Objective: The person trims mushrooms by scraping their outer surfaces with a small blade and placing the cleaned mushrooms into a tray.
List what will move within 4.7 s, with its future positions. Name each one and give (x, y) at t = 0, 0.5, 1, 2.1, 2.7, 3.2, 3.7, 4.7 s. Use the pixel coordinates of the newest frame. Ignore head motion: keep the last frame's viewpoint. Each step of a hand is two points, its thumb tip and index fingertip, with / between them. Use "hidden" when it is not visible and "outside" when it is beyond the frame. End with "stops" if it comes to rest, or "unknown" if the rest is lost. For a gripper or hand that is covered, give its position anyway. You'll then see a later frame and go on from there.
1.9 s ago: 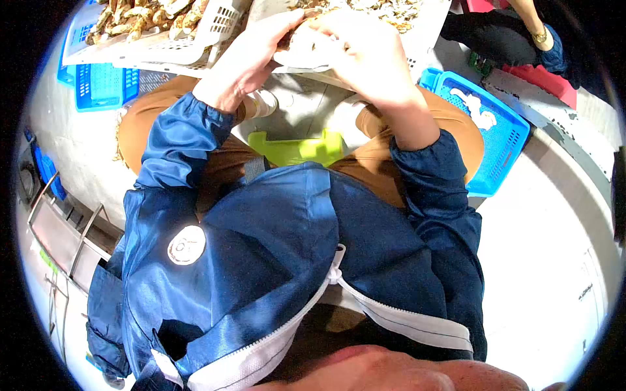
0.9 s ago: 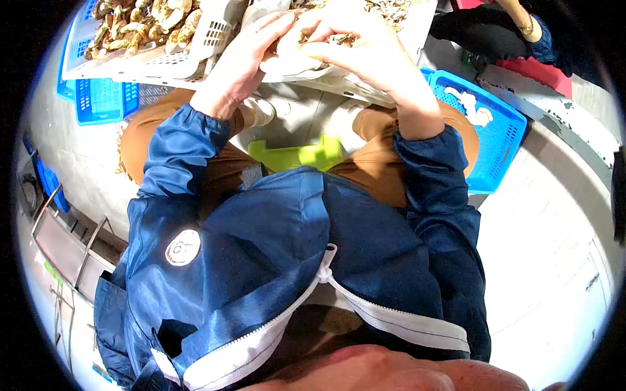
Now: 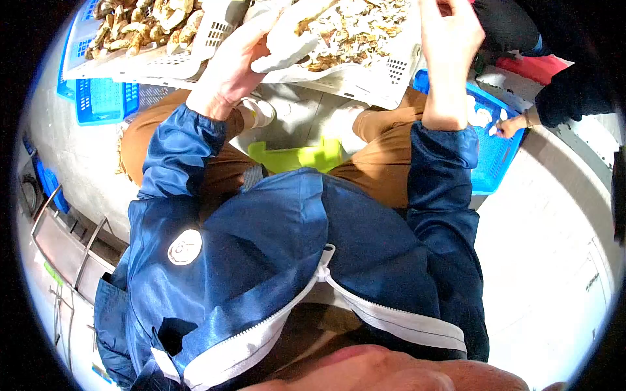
large long-stemmed mushroom with broad cap: (290, 31) (301, 46) (297, 37) (306, 35) (288, 30) (296, 34) stops
small metal blade: hidden hidden hidden (315, 63) (307, 31) (313, 40) (319, 49) hidden
left hand: (264, 19)/(285, 13) (292, 28)/(308, 17) (280, 22)/(290, 9) (290, 29)/(306, 18) (272, 21)/(290, 5) (273, 33)/(296, 15) (271, 25)/(295, 15) (283, 27)/(293, 8)
right hand: outside (320, 57)/(317, 49) (317, 37)/(318, 32) (333, 70)/(329, 60) (320, 46)/(323, 34) outside (337, 55)/(337, 45) (323, 54)/(329, 44)

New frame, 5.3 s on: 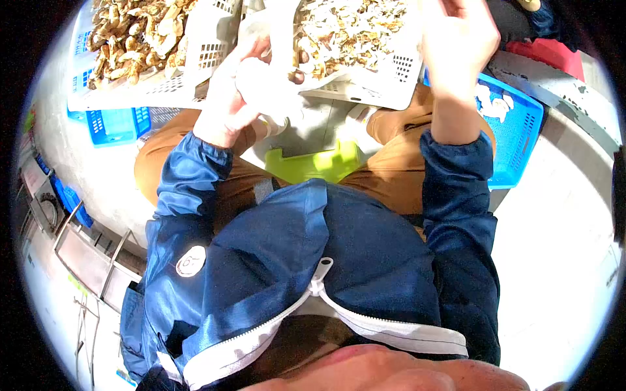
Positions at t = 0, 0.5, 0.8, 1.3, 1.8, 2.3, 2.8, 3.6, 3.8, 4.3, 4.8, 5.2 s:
large long-stemmed mushroom with broad cap: (281, 53) (281, 51) (278, 50) (277, 48) (270, 52) (267, 50) (267, 51) (278, 68) (277, 69) (263, 53) (266, 59) (267, 61)
small metal blade: hidden (293, 75) (310, 58) (340, 30) (369, 8) (280, 76) (282, 71) (281, 74) (281, 74) (280, 76) hidden hidden
left hand: (244, 36)/(286, 29) (251, 37)/(279, 23) (254, 38)/(270, 22) (256, 35)/(272, 22) (241, 32)/(280, 30) (236, 35)/(282, 28) (238, 38)/(275, 32) (262, 46)/(288, 59) (251, 49)/(294, 50) (244, 36)/(277, 32) (249, 35)/(285, 34) (254, 44)/(294, 37)
right hand: outside (312, 76)/(316, 63) (306, 65)/(310, 54) (304, 57)/(310, 50) (379, 8)/(382, 12) (298, 78)/(302, 71) (299, 68)/(302, 59) outside outside (296, 73)/(299, 64) (326, 29)/(325, 24) outside

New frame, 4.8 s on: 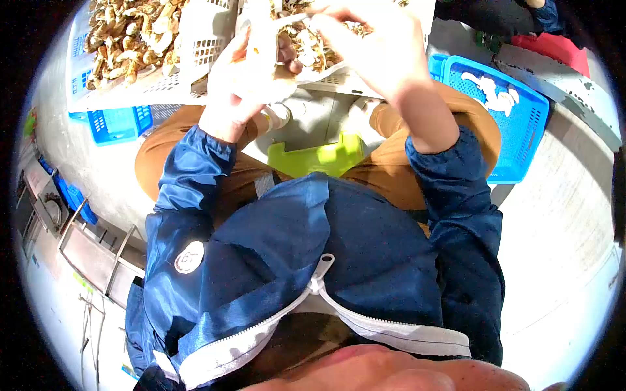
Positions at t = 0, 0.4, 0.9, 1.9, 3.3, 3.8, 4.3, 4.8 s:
large long-stemmed mushroom with broad cap: (262, 53) (263, 55) (267, 50) (267, 53) (296, 39) (515, 183) (473, 130) hidden
left hand: (244, 29)/(281, 27) (249, 39)/(290, 29) (247, 37)/(281, 28) (252, 40)/(287, 30) (283, 38)/(272, 6) (489, 182)/(490, 129) (209, 124)/(218, 105) (141, 45)/(133, 21)
right hand: (321, 20)/(321, 15) outside (287, 75)/(284, 61) outside (331, 16)/(326, 17) (537, 188)/(535, 176) (473, 126)/(471, 127) (538, 108)/(533, 110)

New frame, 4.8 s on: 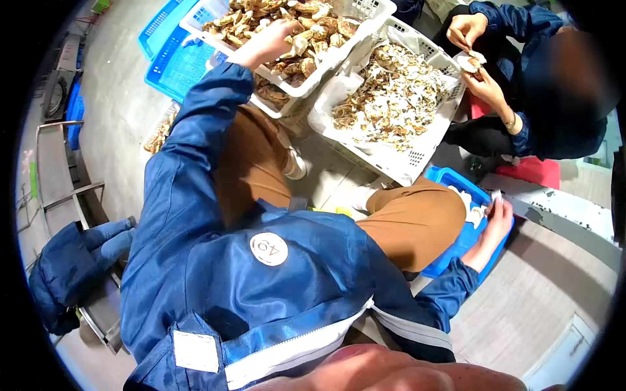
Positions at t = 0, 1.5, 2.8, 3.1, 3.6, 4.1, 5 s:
curved mushroom stem piece: (299, 42) (377, 77) (375, 92) (371, 87) (372, 87) (379, 100) (364, 92)
small metal blade: hidden (390, 96) (408, 96) (377, 104) (378, 101) stops
left hand: (288, 42)/(295, 23) (371, 69)/(381, 66) (376, 82)/(376, 77) (371, 95)/(372, 78) (369, 83)/(369, 72) (376, 92)/(385, 90) (361, 91)/(358, 80)
right hand: (498, 198)/(494, 200) (396, 103)/(399, 101) (414, 103)/(416, 104) (382, 108)/(385, 108) (385, 106)/(385, 104) (439, 95)/(441, 95) (383, 106)/(384, 103)

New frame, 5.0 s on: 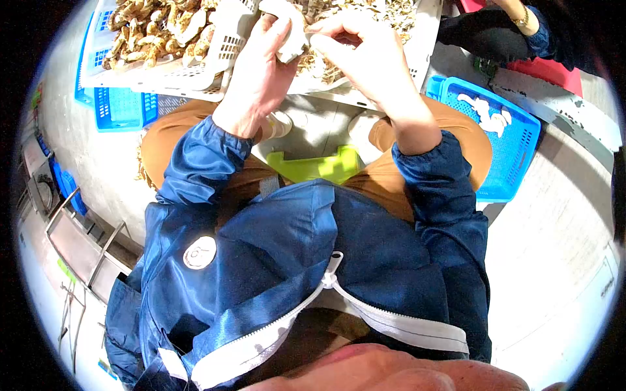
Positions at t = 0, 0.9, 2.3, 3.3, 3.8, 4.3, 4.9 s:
curved mushroom stem piece: (292, 29) (303, 32) (292, 34) (298, 40) (302, 43) (282, 34) (294, 44)
small metal blade: (309, 34) hidden hidden (307, 41) (316, 32) (349, 18) (299, 47)
left hand: (284, 32)/(278, 18) (293, 25)/(291, 12) (272, 20)/(303, 17) (282, 24)/(289, 10) (289, 24)/(298, 9) (264, 15)/(297, 18) (284, 25)/(301, 24)
right hand: (315, 45)/(317, 38) (329, 41)/(330, 39) (383, 5)/(386, 5) (316, 50)/(320, 43) (327, 35)/(330, 31) (362, 18)/(368, 18) (311, 51)/(312, 46)

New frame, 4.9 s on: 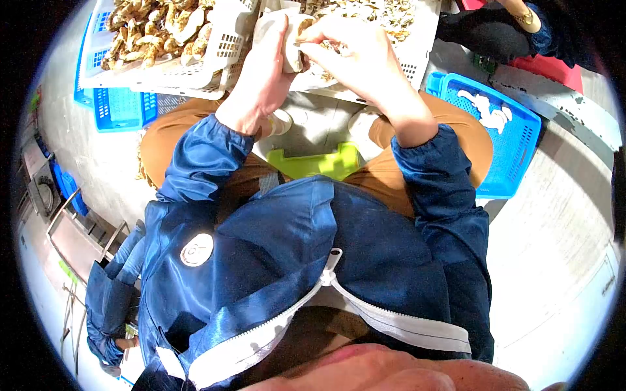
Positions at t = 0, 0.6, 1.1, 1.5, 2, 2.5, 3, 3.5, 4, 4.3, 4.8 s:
curved mushroom stem piece: (292, 41) (284, 39) (292, 42) (277, 37) (292, 42) (274, 30) (412, 42) hidden hidden hidden hidden
short stubby mushroom: hidden hidden hidden hidden hidden hidden hidden hidden hidden (192, 14) outside
small metal blade: (297, 44) (313, 30) (326, 19) (337, 10) (298, 47) hidden hidden hidden outside outside outside
left hand: (282, 23)/(299, 21) (264, 18)/(288, 17) (279, 20)/(303, 23) (263, 19)/(289, 21) (296, 28)/(305, 19) (268, 24)/(286, 23) (418, 54)/(415, 32) (480, 88)/(481, 76) (184, 16)/(174, 1) (197, 28)/(188, 5) (199, 11)/outside
right hand: (309, 48)/(310, 43) (309, 46)/(313, 40) (318, 33)/(316, 29) (352, 14)/(352, 16) (309, 51)/(304, 41) outside outside outside outside outside outside

